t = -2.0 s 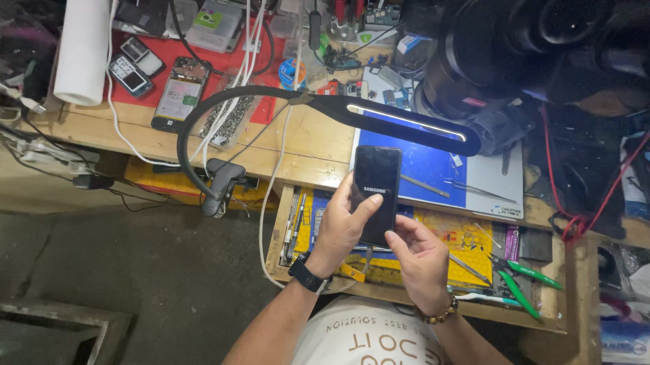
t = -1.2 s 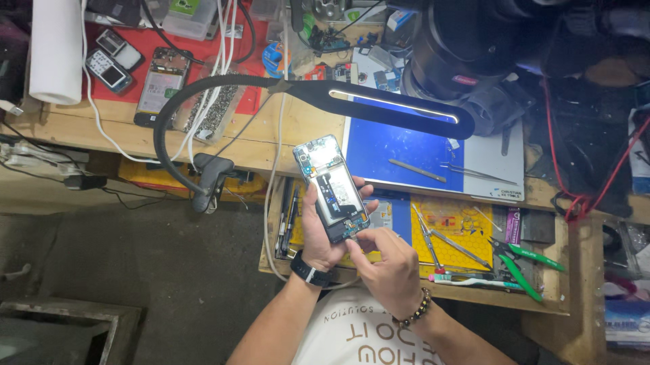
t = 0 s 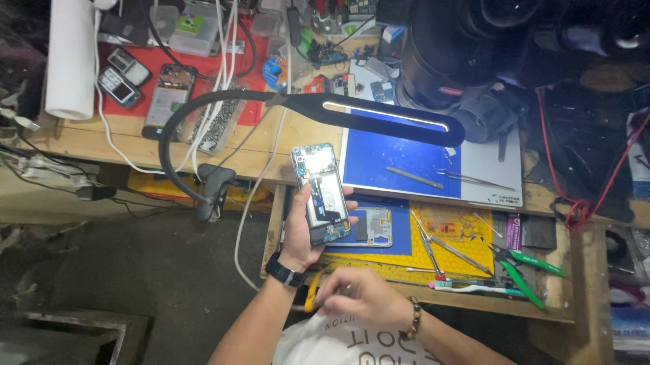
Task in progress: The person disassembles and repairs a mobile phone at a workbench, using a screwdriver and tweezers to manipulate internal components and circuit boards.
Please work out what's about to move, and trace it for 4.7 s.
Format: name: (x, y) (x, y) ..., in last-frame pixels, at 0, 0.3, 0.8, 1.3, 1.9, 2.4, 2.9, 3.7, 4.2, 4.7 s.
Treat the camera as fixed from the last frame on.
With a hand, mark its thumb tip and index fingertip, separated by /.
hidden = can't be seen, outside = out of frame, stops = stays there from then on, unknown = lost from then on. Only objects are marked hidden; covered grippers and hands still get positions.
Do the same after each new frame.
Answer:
Samsung smartphone with open back: (321, 193) (314, 196) (315, 209) (330, 208) (297, 228) (288, 242) (299, 244) (348, 249) (355, 256) (362, 261)
silver phone midframe: (363, 227) (363, 227) (363, 227) (363, 227) (363, 227) (349, 225) (376, 229) (400, 241) (400, 230) (385, 238)
white charging cable with yellow tag: (240, 233) (243, 221) (263, 154) stops
flat metal pry tool: (414, 177) (414, 177) (414, 177) (412, 205) (475, 256) stops
left hand: (303, 184)/(337, 179) (299, 186)/(329, 180) (316, 198)/(324, 186) (331, 190)/(334, 185) (292, 214)/(295, 200) (282, 226)/(285, 215) (295, 227)/(298, 217) (351, 237)/(354, 217) (351, 247)/(363, 223) (348, 241)/(371, 225)
right hand: (327, 301)/(325, 300) (302, 324)/(290, 317) (395, 209)/(395, 205) (427, 222)/(428, 217) (407, 264)/(409, 232) (390, 261)/(391, 219) (422, 272)/(423, 220) (441, 228)/(414, 206) (434, 221)/(400, 208) (392, 225)/(386, 208)

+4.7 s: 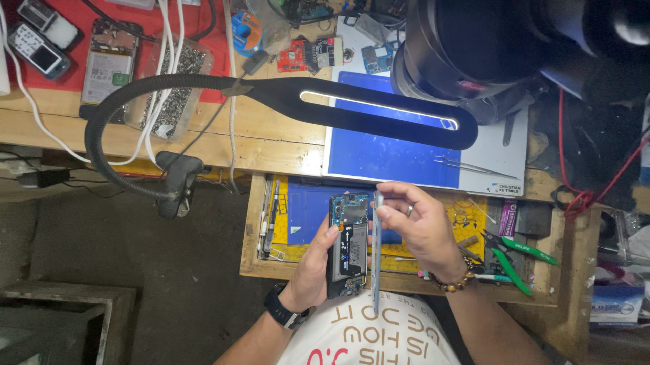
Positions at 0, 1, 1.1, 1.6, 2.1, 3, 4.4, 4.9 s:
Samsung smartphone with open back: (348, 244) (351, 256) (352, 259) (352, 264) (352, 265) (357, 226) (344, 213) (356, 222)
silver phone midframe: (376, 251) (353, 254) (355, 258) (356, 264) (355, 264) (358, 227) (340, 215) (353, 226)
left hand: (334, 224)/(358, 206) (323, 223)/(366, 223) (330, 226)/(360, 225) (337, 214)/(344, 230) (346, 216)/(349, 224) (333, 242)/(330, 204) (329, 214)/(327, 183) (346, 230)/(343, 209)
right hand: (381, 207)/(374, 187) (377, 219)/(371, 203) (377, 223)/(370, 206) (373, 226)/(366, 224) (369, 222)/(364, 222) (369, 260)/(350, 220) (353, 224)/(354, 213) (372, 229)/(373, 212)

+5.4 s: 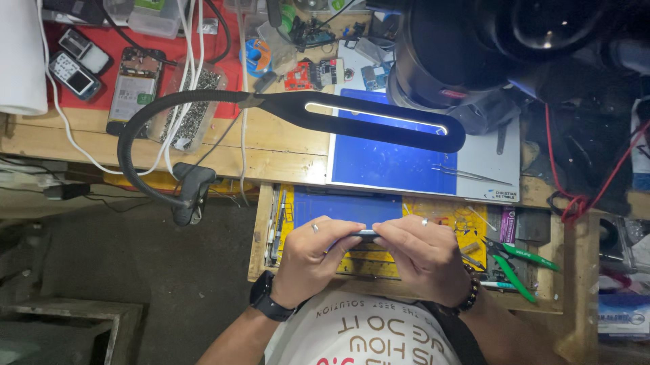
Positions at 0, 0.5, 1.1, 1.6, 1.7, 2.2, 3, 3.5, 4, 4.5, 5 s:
Samsung smartphone with open back: (367, 234) (366, 234) (386, 238) (381, 232) (377, 230) (368, 228) (342, 223) (342, 227) (350, 226) (353, 228) (341, 227)
silver phone midframe: (367, 233) (366, 233) (386, 238) (381, 231) (377, 229) (368, 227) (342, 222) (342, 225) (350, 223) (353, 221) (341, 222)
left hand: (357, 239)/(359, 226) (356, 238)/(362, 225) (376, 244)/(379, 229) (365, 235)/(366, 222) (361, 233)/(363, 221) (358, 232)/(362, 218) (333, 226)/(337, 215) (330, 229)/(330, 205) (337, 228)/(339, 215) (335, 226)/(335, 214) (340, 226)/(343, 214)
right hand: (380, 241)/(379, 228) (374, 237)/(373, 225) (402, 244)/(406, 233) (402, 237)/(402, 231) (394, 236)/(396, 230) (379, 234)/(377, 226) (351, 231)/(351, 220) (351, 232)/(353, 223) (358, 231)/(360, 220) (367, 241)/(376, 245) (349, 229)/(352, 220)

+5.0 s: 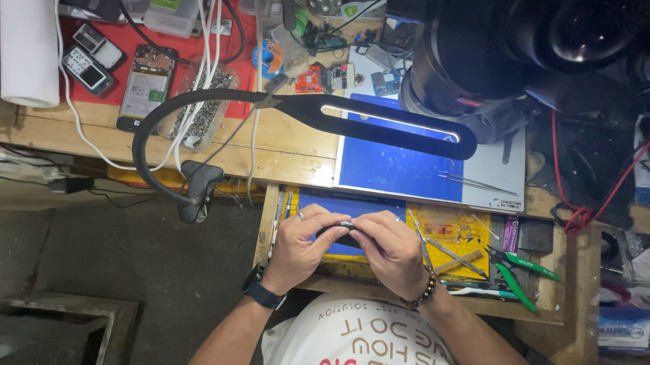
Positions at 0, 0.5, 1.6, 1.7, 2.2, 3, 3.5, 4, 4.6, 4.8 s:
Samsung smartphone with open back: (345, 230) (344, 236) (348, 229) (349, 231) (359, 232) (366, 239) (362, 240) (356, 239) (348, 244) (351, 245)
silver phone midframe: (345, 225) (345, 231) (348, 229) (349, 231) (359, 232) (366, 239) (362, 240) (356, 239) (348, 243) (351, 243)
left hand: (344, 229)/(347, 218) (327, 231)/(327, 222) (338, 232)/(342, 225) (339, 234)/(343, 225) (324, 231)/(340, 222) (338, 230)/(347, 225) (336, 230)/(342, 224) (334, 238)/(335, 219) (341, 247)/(339, 239) (339, 246)/(336, 239)
right hand: (353, 233)/(356, 224) (358, 243)/(361, 229) (357, 240)/(357, 229) (359, 243)/(358, 228) (365, 258)/(355, 243) (377, 240)/(379, 221) (369, 240)/(371, 224) (373, 236)/(370, 227) (359, 246)/(362, 240) (364, 249)/(370, 234)

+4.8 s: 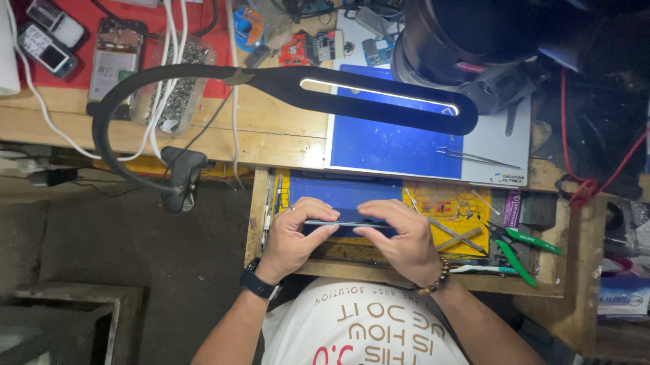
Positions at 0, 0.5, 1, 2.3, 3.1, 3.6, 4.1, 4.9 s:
Samsung smartphone with open back: (347, 226) (348, 230) (354, 228) (361, 229) (383, 237) (401, 237) (369, 213) (373, 255)
silver phone midframe: (347, 224) (348, 230) (354, 228) (361, 229) (383, 237) (401, 237) (369, 213) (373, 253)
left hand: (334, 228)/(331, 221) (337, 234)/(330, 226) (331, 234)/(325, 225) (343, 207)/(339, 194) (323, 195)/(319, 197) (306, 201)/(312, 192) (359, 204)/(363, 194) (368, 259)/(364, 243)
right hand: (360, 230)/(366, 214) (363, 236)/(366, 227) (385, 234)/(389, 227) (359, 221)/(357, 208) (379, 220)/(374, 217) (397, 217)/(391, 214) (373, 215)/(372, 203) (388, 260)/(391, 241)

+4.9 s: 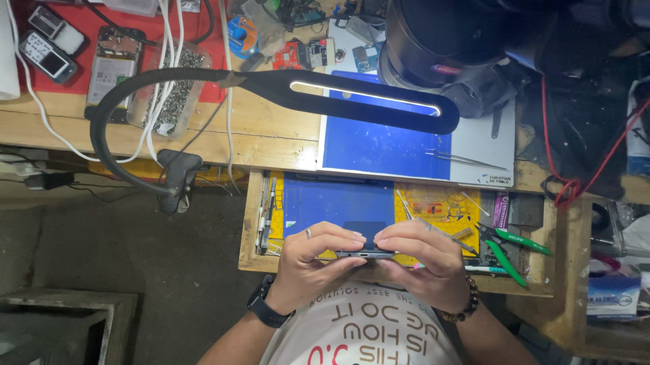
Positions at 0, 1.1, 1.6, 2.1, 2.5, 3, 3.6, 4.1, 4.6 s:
Samsung smartphone with open back: (366, 257) (374, 235) (357, 221) (353, 208) (302, 199) (286, 198) (322, 187) (340, 153) (345, 166)
silver phone midframe: (366, 254) (374, 234) (357, 221) (353, 208) (302, 199) (286, 198) (322, 187) (340, 153) (345, 166)
precision screwdriver with red cap: (416, 215) (416, 215) (416, 215) (416, 215) (416, 215) (416, 215) (418, 234) (431, 239) (513, 156)
left hand: (361, 261)/(357, 245) (363, 238)/(366, 226) (356, 188)/(361, 180) (372, 228)/(337, 165) (319, 219)/(288, 162) (305, 217)/(272, 161) (333, 210)/(309, 152) (349, 173)/(367, 142) (341, 185)/(363, 158)
right hand: (380, 261)/(383, 241) (392, 238)/(386, 226) (388, 189)/(378, 188) (382, 192)/(371, 190) (472, 204)/(469, 198) (487, 247)/(492, 240) (409, 255)/(414, 244) (412, 244)/(418, 237) (478, 168)/(501, 153)

